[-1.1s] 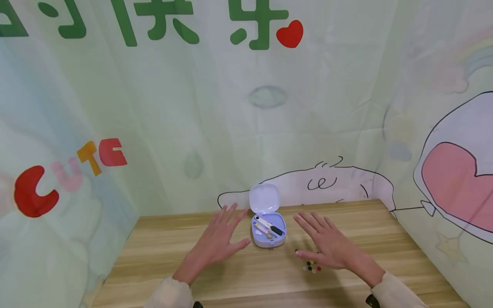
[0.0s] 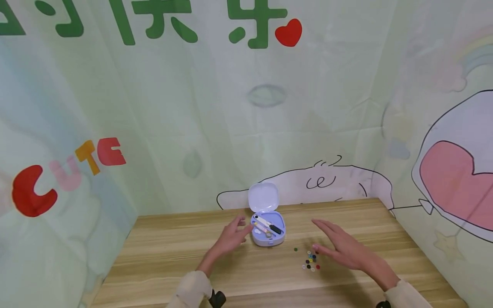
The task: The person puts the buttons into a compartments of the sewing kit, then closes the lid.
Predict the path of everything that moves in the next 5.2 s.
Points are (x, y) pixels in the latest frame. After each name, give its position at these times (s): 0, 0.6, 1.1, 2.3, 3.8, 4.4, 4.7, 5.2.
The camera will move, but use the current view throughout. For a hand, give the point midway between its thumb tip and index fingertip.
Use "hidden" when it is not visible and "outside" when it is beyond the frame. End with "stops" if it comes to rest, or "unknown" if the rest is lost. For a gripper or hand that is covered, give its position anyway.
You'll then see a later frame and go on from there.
dark brown button: (317, 252) (317, 252) (317, 252) (317, 251) (299, 226) (277, 211) (272, 211) (270, 219)
left hand: (241, 220) (244, 228) stops
right hand: (302, 230) (309, 236) (307, 243) (305, 249) (290, 223) (269, 210) (264, 210) (262, 209)

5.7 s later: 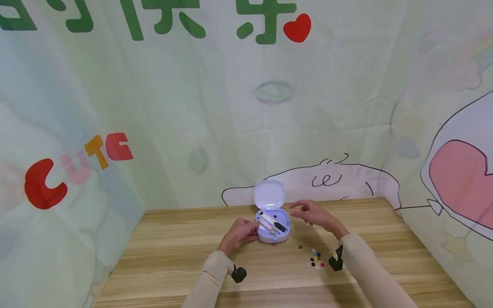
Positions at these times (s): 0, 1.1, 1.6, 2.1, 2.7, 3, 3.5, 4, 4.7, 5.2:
green button: (300, 246) (300, 246) (299, 246) (300, 247) (297, 234) (294, 227) (289, 217) (283, 210) (279, 217) (279, 217)
right hand: (281, 209) (289, 241) (289, 243) (290, 243) (287, 230) (285, 223) (278, 214) (275, 210) (278, 206) (287, 218)

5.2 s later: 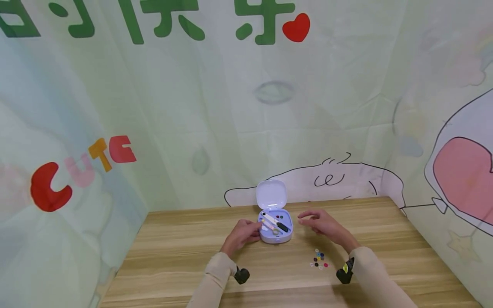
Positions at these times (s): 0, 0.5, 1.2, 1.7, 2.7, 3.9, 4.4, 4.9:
white button: (317, 250) (317, 250) (317, 250) (317, 250) (315, 248) (298, 225) (290, 213) (285, 208)
right hand: (289, 218) (300, 233) (304, 247) (305, 247) (305, 243) (288, 222) (280, 211) (276, 208)

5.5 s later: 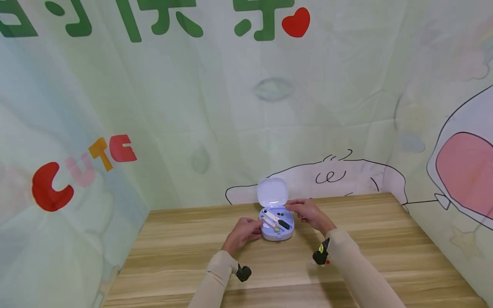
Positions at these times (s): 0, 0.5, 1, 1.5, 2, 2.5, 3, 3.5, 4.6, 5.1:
right hand: (276, 206) (280, 204) (286, 207) (295, 216) (304, 231) (310, 244) (311, 248) stops

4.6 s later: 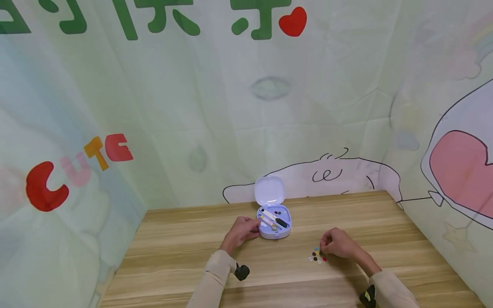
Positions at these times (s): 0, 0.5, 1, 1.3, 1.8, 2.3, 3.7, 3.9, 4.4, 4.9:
dark blue button: (321, 248) (321, 247) (319, 245) (313, 243) (305, 228) (292, 217) stops
right hand: (312, 248) (312, 248) (309, 243) (305, 237) (295, 224) (282, 215) (289, 219) (292, 223) (302, 235) (305, 244)

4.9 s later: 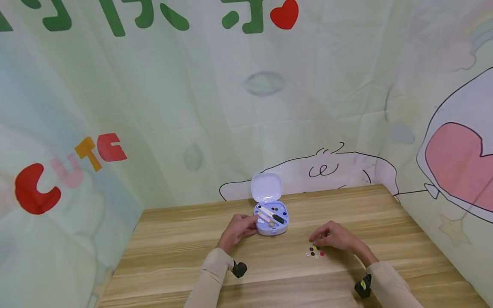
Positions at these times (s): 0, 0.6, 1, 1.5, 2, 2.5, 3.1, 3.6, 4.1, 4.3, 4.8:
light blue button: (313, 244) (313, 244) (314, 243) (315, 244) (314, 244) (313, 245) (309, 241) (299, 227) (286, 217) (283, 213) (280, 207)
right hand: (302, 240) (302, 240) (302, 241) (303, 242) (303, 243) (302, 242) (298, 236) (289, 224) (276, 215) (273, 211) (271, 205)

